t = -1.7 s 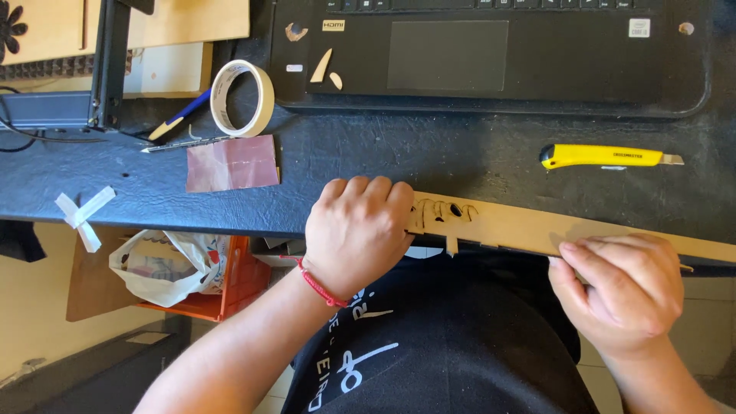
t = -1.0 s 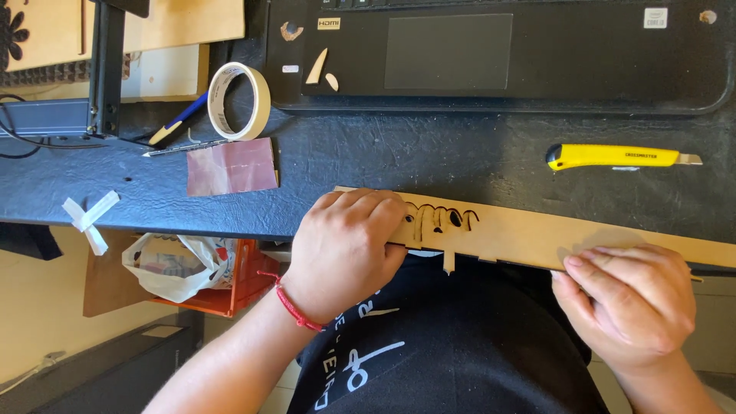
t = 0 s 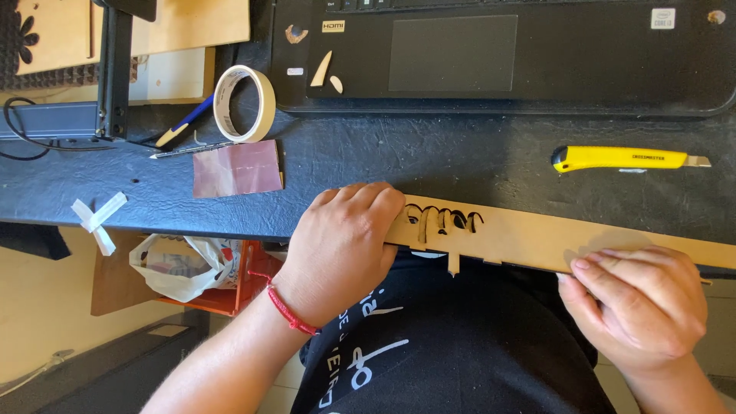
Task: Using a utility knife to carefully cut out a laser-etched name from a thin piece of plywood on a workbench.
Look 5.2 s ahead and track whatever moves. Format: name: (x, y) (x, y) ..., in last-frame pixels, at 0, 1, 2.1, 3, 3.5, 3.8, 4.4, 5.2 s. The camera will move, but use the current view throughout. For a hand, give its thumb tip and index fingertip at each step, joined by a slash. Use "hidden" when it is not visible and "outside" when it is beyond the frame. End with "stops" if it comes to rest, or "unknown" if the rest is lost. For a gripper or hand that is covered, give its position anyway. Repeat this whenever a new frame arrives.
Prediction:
laser-etched plywood strip: (528, 240) (533, 238) (461, 229) (438, 214) (436, 217) (435, 217) (438, 217) (444, 216)
yellow utility knife: (626, 159) (626, 159) (513, 223) (456, 253) (452, 257) (449, 259) (457, 269) (470, 180)
left hand: (383, 236)/(391, 211) (382, 250)/(367, 209) (372, 257)/(367, 200) (365, 251)/(365, 199) stops
right hand: (567, 257)/(575, 267) (561, 264)/(572, 269) (473, 235)/(494, 209) (412, 218)/(418, 212) (411, 219)/(417, 213) (411, 218)/(413, 216) (418, 227)/(423, 227) (417, 200)/(415, 189)

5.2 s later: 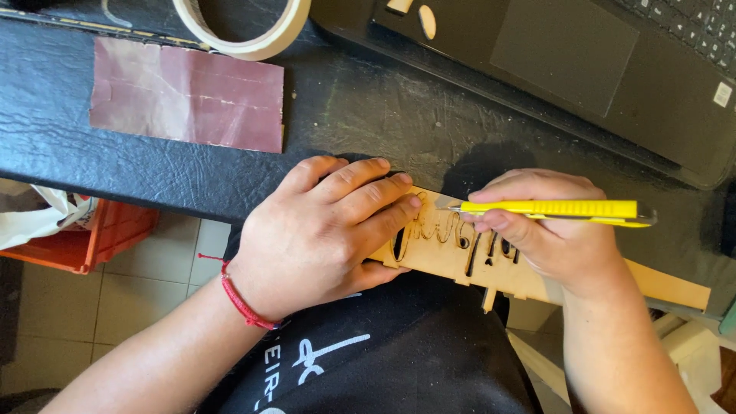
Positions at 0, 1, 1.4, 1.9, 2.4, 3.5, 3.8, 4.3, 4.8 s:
laser-etched plywood strip: (549, 262) (552, 262) (550, 260) (549, 264) (547, 266) (540, 266) (541, 268) (554, 278) (569, 282)
yellow utility knife: (550, 210) (551, 231) (535, 273) (539, 282) (521, 284) (507, 291) (505, 294) (667, 256) (629, 202)
left hand: (416, 270)/(418, 200) (416, 270)/(420, 199) (417, 272)/(419, 198) (414, 272)/(419, 199) (414, 268)/(419, 200) (411, 267)/(416, 198) (410, 268)/(415, 199) (412, 277)/(414, 201) (418, 275)/(435, 220)
right hand: (481, 219)/(471, 199) (482, 220)/(473, 204) (476, 224)/(473, 218) (482, 230)/(481, 224) (466, 225)/(472, 229) (463, 222)/(466, 230) (462, 226)/(463, 235) (601, 196)/(608, 215) (615, 215)/(617, 191)

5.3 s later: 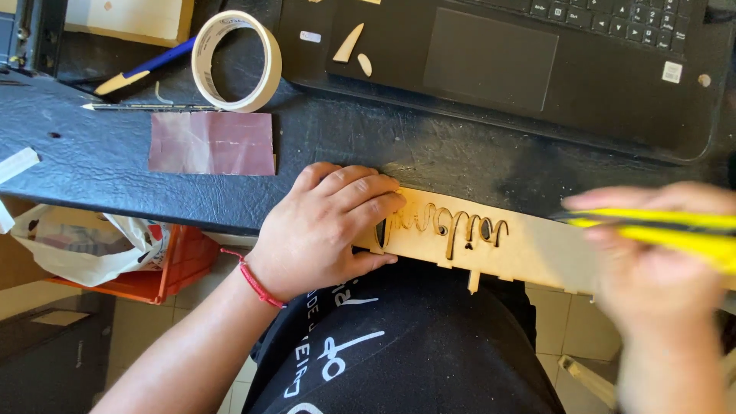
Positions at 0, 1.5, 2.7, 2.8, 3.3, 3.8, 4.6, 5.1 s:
laser-etched plywood strip: (538, 250) (499, 238) (496, 239) (496, 239) (496, 240) (497, 241) (543, 257) (586, 244)
yellow utility knife: (661, 230) (429, 285) (430, 277) (430, 277) (430, 288) (433, 290) (618, 193) (615, 175)
left hand: (397, 260)/(401, 198) (389, 260)/(395, 193) (389, 261)/(397, 191) (389, 261)/(397, 192) (389, 260)/(397, 193) (390, 259)/(396, 193) (399, 254)/(403, 204) (425, 203)/(426, 195)
right hand: (587, 223)/(643, 208) (417, 243)/(423, 248) (422, 237)/(424, 240) (421, 237)/(424, 240) (427, 241)/(424, 248) (422, 250)/(427, 254) (651, 209)/(631, 186) (625, 267)/(605, 260)

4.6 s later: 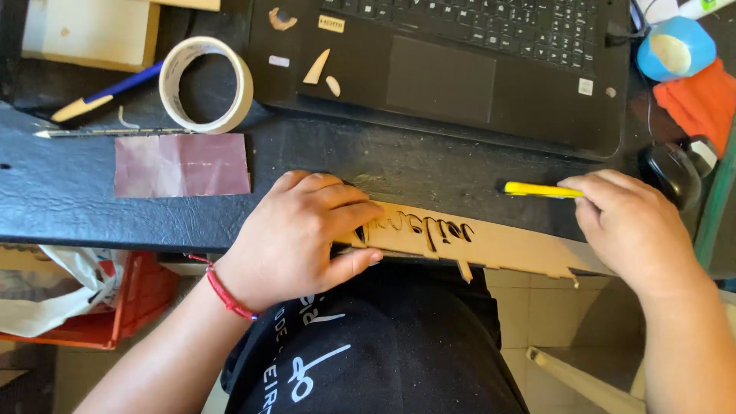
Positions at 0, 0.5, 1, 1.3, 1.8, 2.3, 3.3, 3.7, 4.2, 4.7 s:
laser-etched plywood strip: (506, 247) (539, 233) (527, 236) (532, 238) (539, 229) (535, 225) (525, 227) (522, 228) (524, 224) (527, 224)
yellow utility knife: (558, 191) (552, 176) stops
left hand: (382, 258)/(381, 213) (402, 209)/(401, 203) (394, 229)/(404, 217) (396, 227)/(407, 214) (393, 222)/(401, 219) (384, 232)/(412, 215) (385, 234)/(401, 220) (382, 233)/(393, 224) (380, 230)/(381, 222) (390, 224)/(400, 217)
right hand: (585, 202)/(567, 185) (571, 251)/(555, 247) (465, 260)/(471, 234) (468, 252)/(471, 233) (478, 244)/(478, 229) (474, 249)/(485, 233) (471, 242)/(479, 233) (469, 244)/(479, 237) (471, 245)/(480, 235) (466, 248)/(477, 231)

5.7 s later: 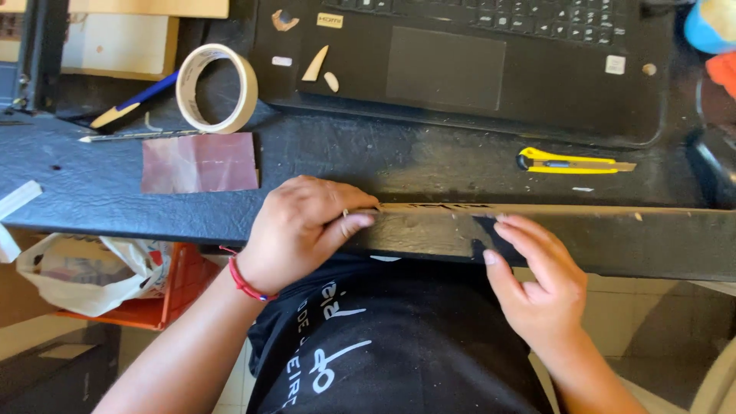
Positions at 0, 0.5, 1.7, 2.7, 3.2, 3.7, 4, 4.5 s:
laser-etched plywood strip: (534, 209) (534, 199) (507, 230) (482, 230) stops
yellow utility knife: (573, 163) (573, 163) (554, 247) (449, 275) (451, 290) (449, 279) (447, 275) (442, 287)
left hand: (369, 222)/(376, 201) (367, 199)/(376, 184) (363, 243)/(376, 228) stops
right hand: (489, 251)/(498, 229) (459, 226)/(459, 207) (507, 234)/(521, 214) (422, 238)/(423, 233) (427, 250)/(427, 246) (419, 240)/(426, 236) (418, 238)/(424, 235) (417, 246)/(419, 243)

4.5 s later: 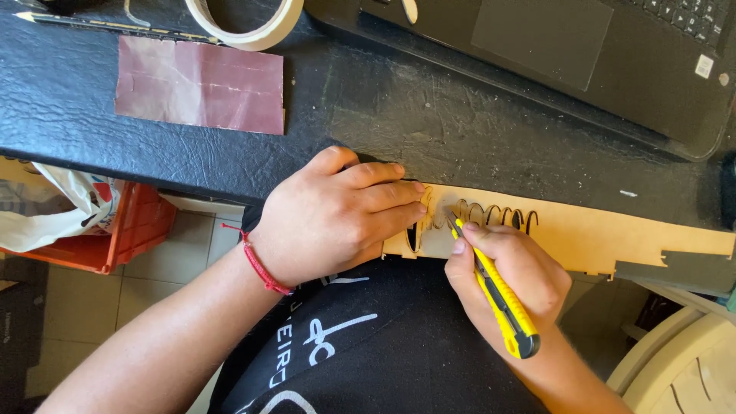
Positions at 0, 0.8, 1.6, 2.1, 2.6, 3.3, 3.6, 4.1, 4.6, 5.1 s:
yellow utility knife: (497, 289) (505, 299) (499, 283) (498, 295) (485, 297) (495, 304) (490, 300) (490, 298) (483, 302) (492, 302)
right hand: (466, 236)/(470, 233) (472, 241)/(477, 240) (463, 236)/(465, 229) (462, 250)/(467, 240) (453, 247)/(456, 242) (465, 252)/(470, 249) (460, 249)/(466, 246) (460, 249)/(465, 245) (455, 250)/(457, 247) (461, 249)/(469, 245)

